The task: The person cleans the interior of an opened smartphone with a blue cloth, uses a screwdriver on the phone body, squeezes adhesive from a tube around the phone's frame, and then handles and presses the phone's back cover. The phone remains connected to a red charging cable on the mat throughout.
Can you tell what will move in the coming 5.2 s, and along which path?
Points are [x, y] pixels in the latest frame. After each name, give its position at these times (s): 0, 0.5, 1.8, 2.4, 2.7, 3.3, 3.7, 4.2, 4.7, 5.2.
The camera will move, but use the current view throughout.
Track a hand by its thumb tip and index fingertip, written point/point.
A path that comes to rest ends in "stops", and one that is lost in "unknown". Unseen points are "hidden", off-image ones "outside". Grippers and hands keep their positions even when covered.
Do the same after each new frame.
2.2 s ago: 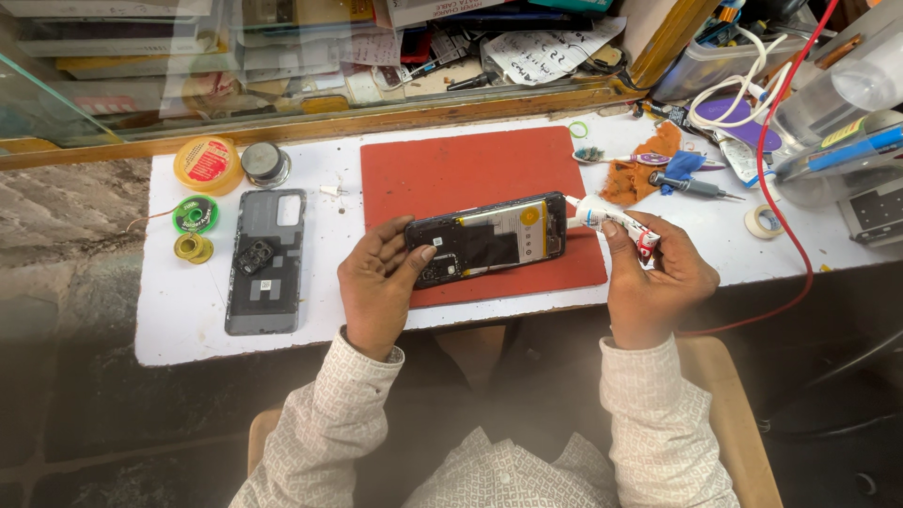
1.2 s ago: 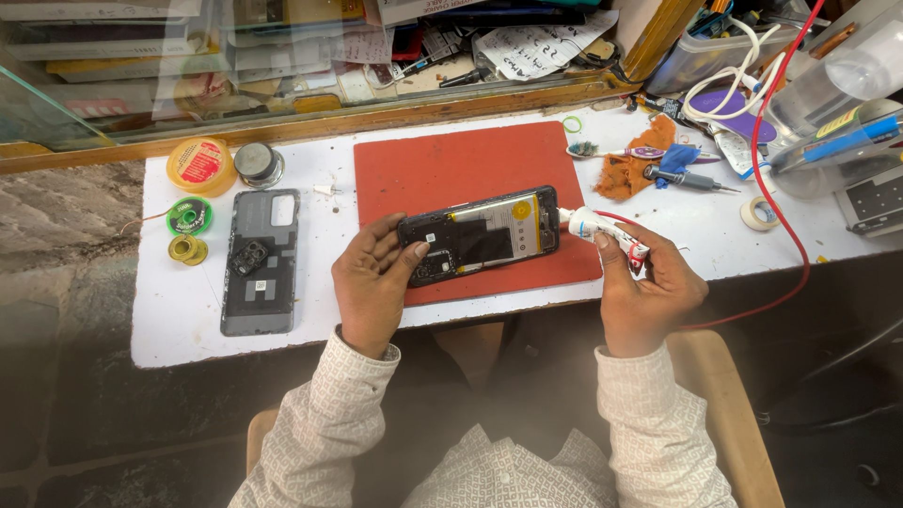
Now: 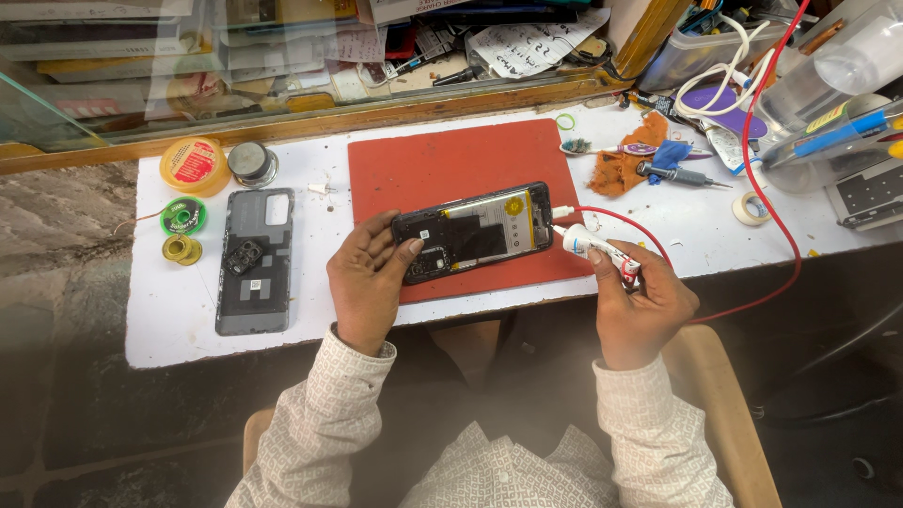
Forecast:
opened black smartphone: [471, 231] [473, 232] [483, 228] [493, 224] stops
white adhesive tube: [600, 253] [601, 259] [506, 251] [460, 226] [464, 221] [463, 221] [460, 231] [461, 231] [461, 238] [463, 240]
left hand: [415, 243]/[398, 213] [416, 242]/[401, 213] [409, 242]/[410, 206] [419, 242]/[421, 204] stops
right hand: [596, 252]/[614, 241] [597, 261]/[614, 247] [508, 260]/[520, 243] [460, 230]/[469, 212] [466, 222]/[475, 207] [462, 223]/[471, 208] [461, 233]/[468, 216] [461, 234]/[470, 217] [461, 241]/[467, 223] [465, 246]/[470, 227]

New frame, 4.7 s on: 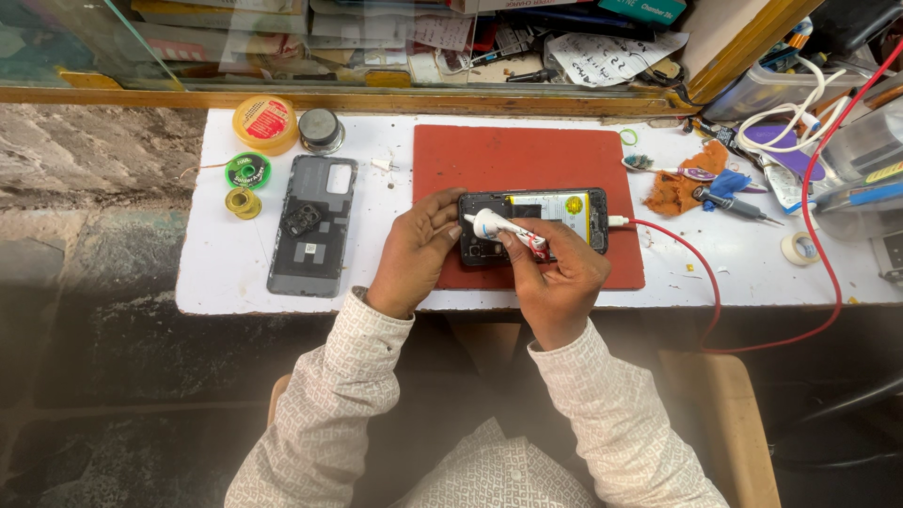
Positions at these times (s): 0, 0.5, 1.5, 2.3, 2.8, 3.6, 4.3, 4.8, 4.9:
white adhesive tube: [508, 231] [510, 234] [511, 245] [513, 253] [512, 258] [514, 268] [515, 271] stops
right hand: [507, 235]/[517, 218] [510, 240]/[518, 222] [513, 250]/[521, 233] [514, 260]/[524, 244] [514, 263]/[524, 246] [512, 273]/[522, 256] [513, 277]/[523, 260] stops

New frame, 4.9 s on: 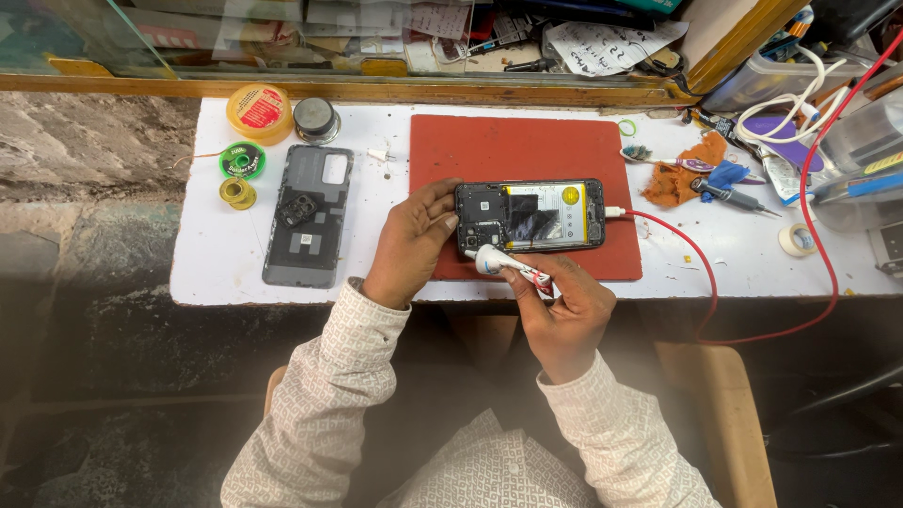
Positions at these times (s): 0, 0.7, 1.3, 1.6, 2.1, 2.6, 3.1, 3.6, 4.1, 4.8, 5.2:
opened black smartphone: [529, 217] [527, 216] [527, 217] [524, 217] [525, 218] [523, 216] [520, 217] [515, 216] [511, 216] stops
white adhesive tube: [512, 267] [521, 270] [536, 270] [535, 271] [548, 272] [558, 270] [567, 269] [573, 271] [580, 270] [592, 266] [605, 264]
left hand: [453, 219]/[462, 184] [452, 217]/[461, 182] [450, 218]/[457, 183] [450, 218]/[456, 183] [451, 218]/[456, 185] [449, 219]/[453, 184] [444, 220]/[448, 185] [440, 220]/[444, 185] [437, 220]/[442, 185] [431, 221]/[434, 186] [430, 220]/[433, 185]
right hand: [508, 272]/[518, 255] [521, 278]/[531, 260] [533, 278]/[546, 262] [535, 278]/[547, 261] [546, 278]/[561, 262] [555, 278]/[570, 262] [564, 276]/[578, 260] [569, 277]/[583, 261] [577, 274]/[594, 261] [590, 270]/[608, 257] [602, 267]/[620, 255]

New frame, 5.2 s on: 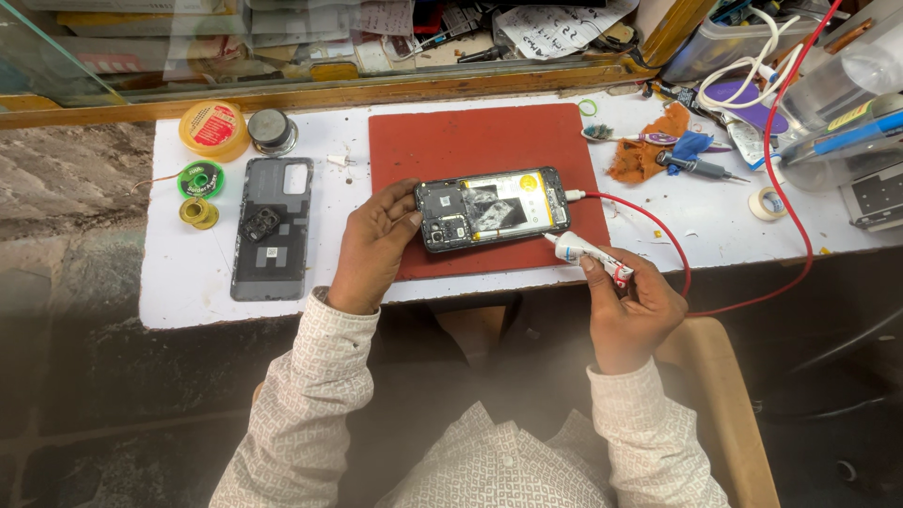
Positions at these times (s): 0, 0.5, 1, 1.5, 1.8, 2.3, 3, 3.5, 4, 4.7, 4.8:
opened black smartphone: [492, 210] [489, 209] [484, 210] [484, 212] [487, 211] [493, 212] [512, 208] stops
white adhesive tube: [591, 257] [602, 254] [609, 251] [611, 242] [614, 226] [573, 199] [499, 202] [501, 200] [490, 201] [517, 198] [520, 198]
left hand: [416, 217]/[419, 182] [413, 218]/[415, 185] [409, 219]/[411, 185] [408, 223]/[411, 187] [410, 221]/[414, 185] [417, 223]/[422, 184] [436, 221]/[438, 184] stops
right hand: [589, 260]/[606, 247] [597, 257]/[616, 249] [605, 255]/[625, 243] [607, 245]/[625, 234] [610, 230]/[631, 218] [568, 201]/[588, 189] [496, 209]/[511, 190] [498, 203]/[512, 186] [489, 205]/[502, 189] [514, 202]/[527, 183] [516, 200]/[530, 184]

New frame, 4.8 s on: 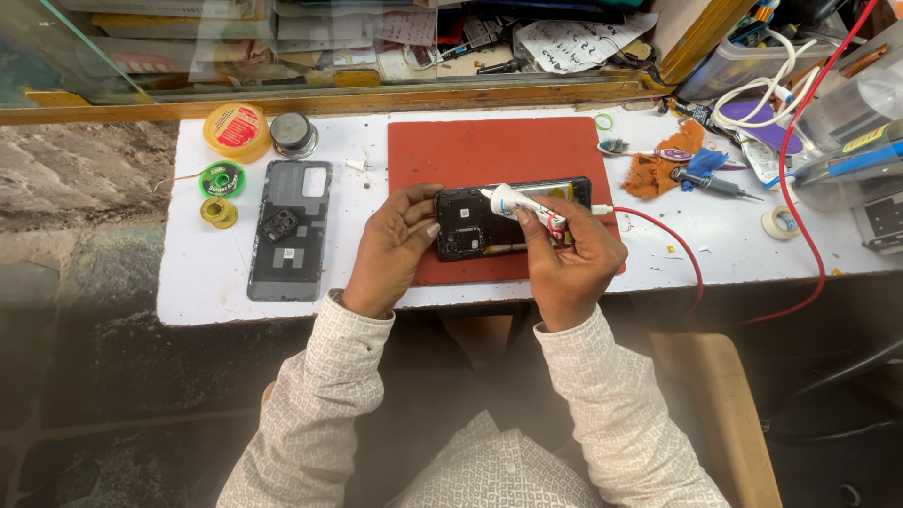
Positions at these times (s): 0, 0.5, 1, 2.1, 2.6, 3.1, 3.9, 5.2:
white adhesive tube: [526, 209] [544, 207] [560, 206] [589, 203] [606, 200] [614, 202] [566, 207] [621, 225]
left hand: [437, 226]/[443, 190] [433, 226]/[439, 190] [430, 227]/[435, 189] [425, 226]/[430, 189] [423, 225]/[428, 189] [424, 227]/[429, 190] [428, 225]/[433, 188] [422, 222]/[425, 187]
right hand: [523, 211]/[537, 195] [540, 209]/[555, 194] [555, 208]/[573, 194] [583, 202]/[604, 191] [600, 200]/[621, 191] [607, 202]/[629, 191] [564, 213]/[579, 199] [620, 221]/[634, 210]

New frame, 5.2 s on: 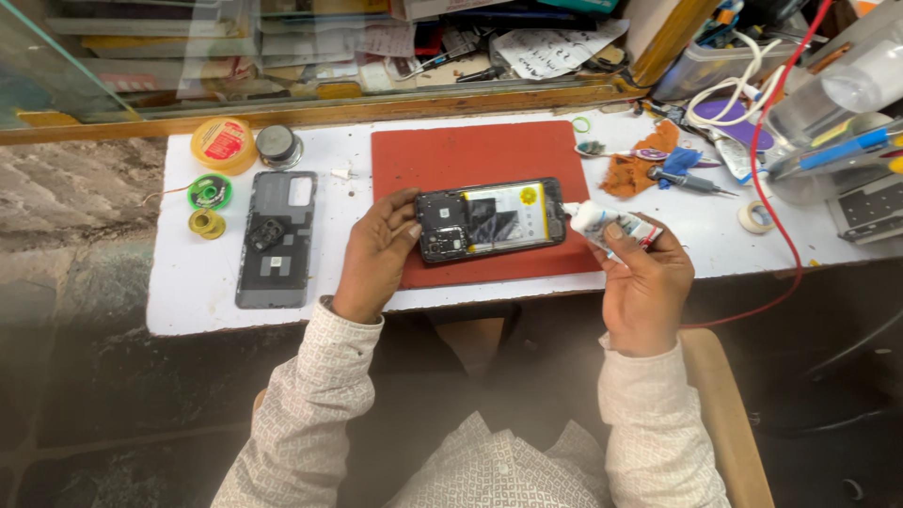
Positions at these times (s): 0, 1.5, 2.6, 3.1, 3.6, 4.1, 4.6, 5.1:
opened black smartphone: [491, 220] [484, 182] stops
white adhesive tube: [612, 229] [615, 231] [593, 255] [408, 296] [380, 298] [418, 325] [423, 336] [423, 336]
small white tube cap: [340, 172] [340, 172] [340, 172] [340, 172] [384, 218] [429, 265] stops
left hand: [416, 228]/[419, 194] [307, 226]/[278, 203] [261, 237]/[241, 215] [399, 298]/[405, 276] [368, 288]/[369, 258] [416, 309]/[419, 282] [424, 321]/[427, 285] [425, 320]/[428, 284]
right hand: [611, 225]/[624, 213] [623, 237]/[630, 223] [604, 260]/[613, 238] [419, 317]/[416, 289] [351, 170]/[348, 173] [442, 259]/[435, 245] [445, 270]/[439, 256] [444, 266]/[438, 254]

